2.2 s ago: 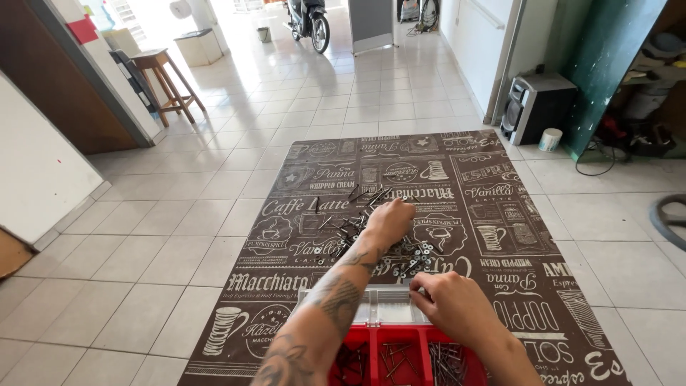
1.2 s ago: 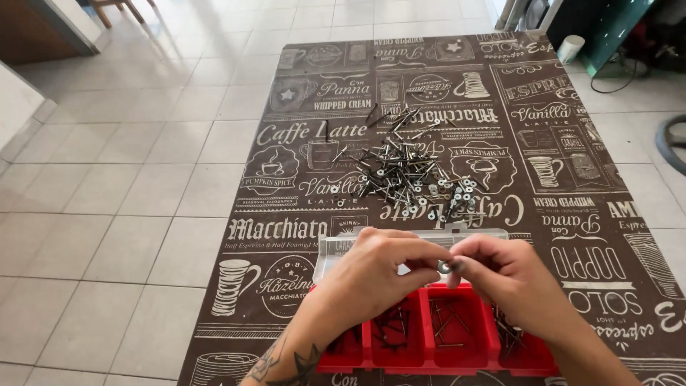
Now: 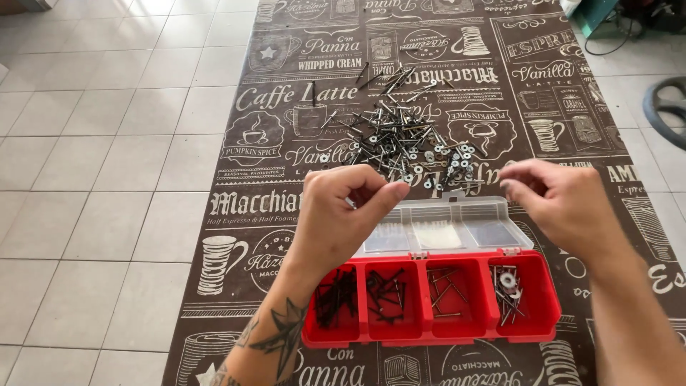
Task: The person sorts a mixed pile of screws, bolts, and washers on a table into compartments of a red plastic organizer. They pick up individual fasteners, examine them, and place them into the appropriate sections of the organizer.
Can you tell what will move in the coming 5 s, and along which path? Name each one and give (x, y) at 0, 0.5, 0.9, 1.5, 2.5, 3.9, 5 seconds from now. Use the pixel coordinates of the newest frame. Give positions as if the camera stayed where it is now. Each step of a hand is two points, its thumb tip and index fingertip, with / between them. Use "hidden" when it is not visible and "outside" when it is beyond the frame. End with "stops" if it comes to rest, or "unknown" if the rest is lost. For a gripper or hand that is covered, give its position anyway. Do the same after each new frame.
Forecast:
left hand: (407, 186)/(387, 210) (415, 191)/(389, 215) (418, 196)/(394, 216) (421, 198)/(400, 217) (448, 240)/(444, 238) (369, 161)/(362, 179) (422, 235)/(430, 229)
right hand: (506, 197)/(497, 186) (484, 181)/(469, 168) (492, 177)/(470, 151) (497, 177)/(467, 161) (487, 238)/(479, 234) (514, 226)/(502, 226) (468, 233)/(467, 200)

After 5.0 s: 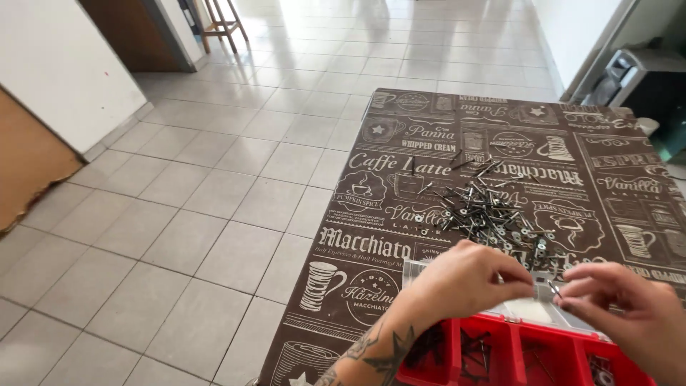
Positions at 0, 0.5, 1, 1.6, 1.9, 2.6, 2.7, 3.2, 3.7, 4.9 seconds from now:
silver screw: (555, 291) (552, 294) (553, 313) (571, 314) (622, 365) hidden hidden hidden hidden hidden
silver screw: hidden hidden hidden hidden hidden hidden hidden (503, 235) (526, 268) (528, 264)
left hand: (531, 291)/(535, 289) (556, 301)/(559, 296) (562, 322)/(554, 303) (554, 316)/(554, 302) (511, 260)/(507, 249) (475, 220)/(470, 217) (477, 222)/(472, 219) (489, 239)/(488, 235) (520, 267)/(521, 270) (526, 261)/(516, 261)
right hand: (561, 308)/(561, 277) (562, 317)/(557, 289) (557, 319)/(553, 312) (593, 320)/(587, 317) (623, 359)/(635, 379) (485, 242)/(495, 243) (481, 238)/(491, 242) (511, 240)/(505, 236) (536, 271)/(529, 269) (532, 281)/(527, 274)

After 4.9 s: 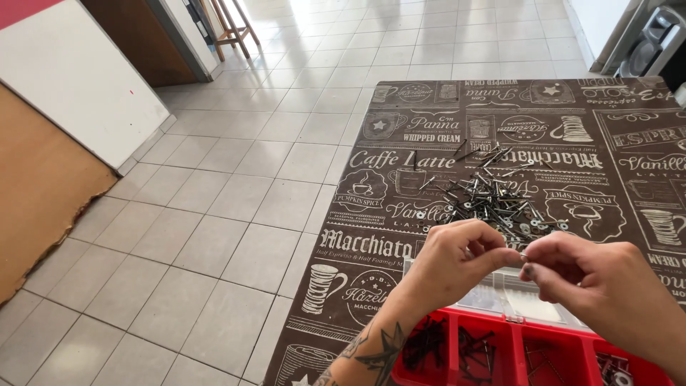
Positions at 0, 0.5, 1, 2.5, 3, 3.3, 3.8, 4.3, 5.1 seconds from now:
silver screw: hidden hidden hidden hidden hidden hidden hidden (489, 230) (638, 360)
left hand: (517, 257)/(508, 256) (517, 269)/(523, 269) (511, 267)/(515, 269) (483, 235)/(482, 237) (478, 238)/(481, 232) (481, 242)/(485, 235) (480, 241)/(484, 235) (475, 237)/(483, 233) (484, 244)/(487, 248)
right hand: (531, 275)/(526, 269) (541, 277)/(528, 267) (543, 271)/(540, 266) (568, 278)/(572, 265) (516, 247)/(520, 247) (509, 251)/(516, 245) (511, 241)/(519, 245) (502, 237)/(487, 227) (648, 364)/(634, 367)

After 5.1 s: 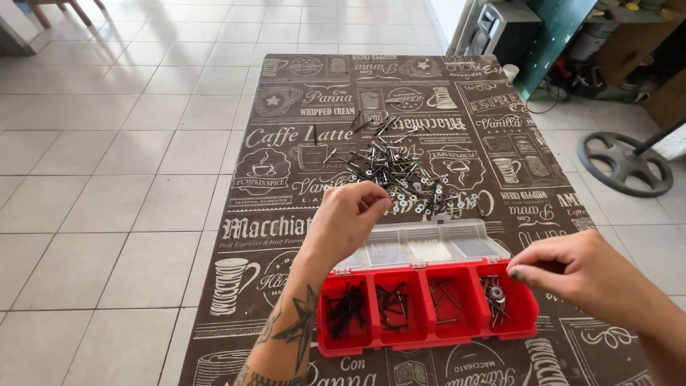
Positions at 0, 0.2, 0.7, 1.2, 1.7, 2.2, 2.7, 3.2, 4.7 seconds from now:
silver screw: hidden hidden (456, 212) (430, 216) (426, 228) (420, 208) (425, 229) (431, 221) hidden
left hand: (387, 203)/(390, 206) (389, 199)/(391, 204) (390, 196)/(389, 203) (424, 219)/(425, 214) (429, 231)/(435, 220) (420, 215)/(423, 210) (432, 242)/(427, 227) (428, 230)/(425, 223) (415, 223)/(416, 222)
right hand: (513, 275)/(505, 280) (499, 263)/(494, 264) (462, 212)/(461, 214) (441, 231)/(437, 241) (430, 236)/(434, 248) (442, 228)/(427, 209) (431, 239)/(426, 239) (441, 230)/(441, 226) (491, 237)/(501, 242)

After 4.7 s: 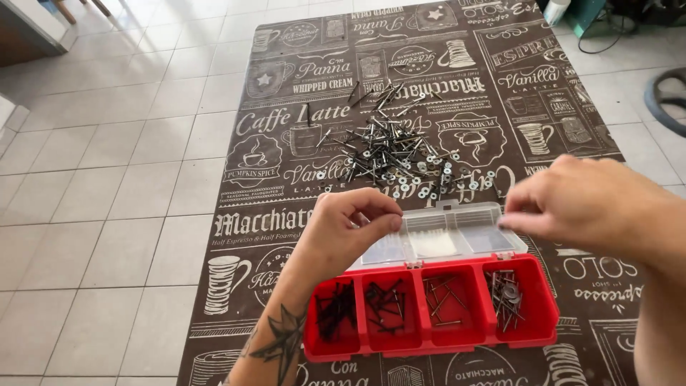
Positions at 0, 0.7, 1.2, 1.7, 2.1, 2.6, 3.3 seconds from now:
silver screw: hidden (471, 181) (470, 175) (413, 212) (412, 204) (407, 212) (441, 239)
left hand: (401, 221)/(403, 219) (397, 212)/(398, 211) (399, 215)/(400, 214) (408, 222)/(408, 218) (400, 217)/(395, 215) (404, 219)/(405, 209) (416, 231)/(408, 217)
right hand: (501, 229)/(514, 234) (473, 180)/(481, 184) (473, 181)/(474, 185) (427, 216)/(418, 211) (427, 211)/(414, 192) (416, 223)/(411, 219) (458, 236)/(454, 233)

